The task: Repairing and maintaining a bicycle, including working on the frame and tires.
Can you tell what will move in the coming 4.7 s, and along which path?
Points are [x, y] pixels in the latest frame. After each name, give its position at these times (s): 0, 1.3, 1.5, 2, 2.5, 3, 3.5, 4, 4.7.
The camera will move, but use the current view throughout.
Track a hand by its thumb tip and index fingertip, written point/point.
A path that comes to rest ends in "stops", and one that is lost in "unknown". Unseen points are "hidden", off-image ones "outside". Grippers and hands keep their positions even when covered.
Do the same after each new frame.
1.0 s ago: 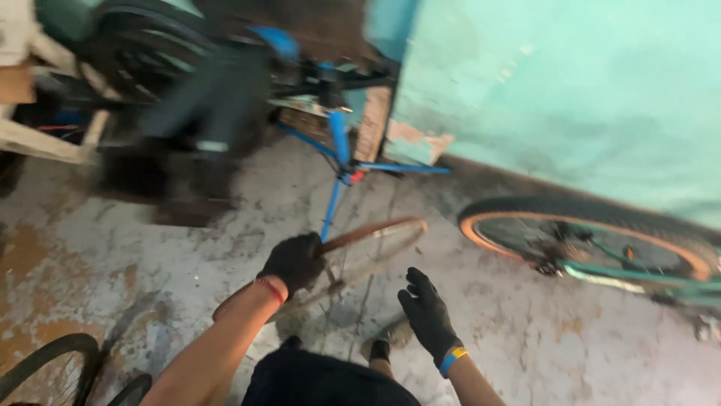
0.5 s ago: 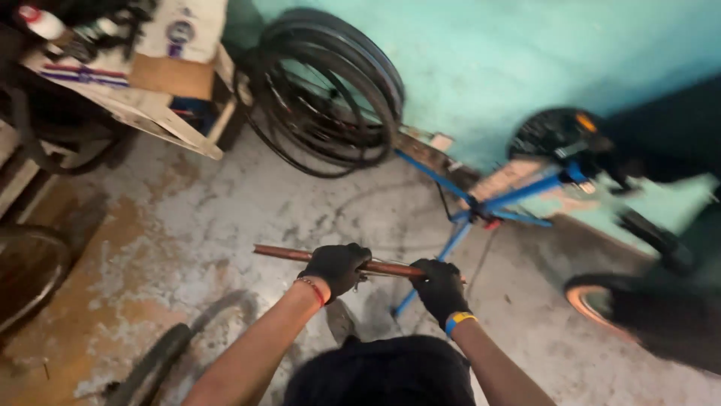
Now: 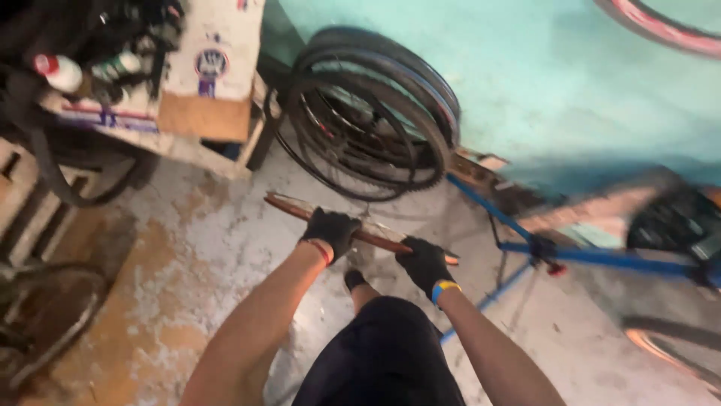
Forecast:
copper-colored spoked bicycle rim: [363, 230] [348, 163] [353, 163] [368, 164] [368, 164] hidden hidden hidden hidden
left hand: [354, 241]/[359, 233] [338, 127]/[333, 128] [334, 128]/[332, 120] [329, 259]/[346, 243] [344, 351]/[353, 345] outside outside outside outside
right hand: [399, 254]/[400, 246] [369, 191]/[383, 184] [363, 257]/[375, 258] [358, 261]/[381, 253] outside outside outside outside outside

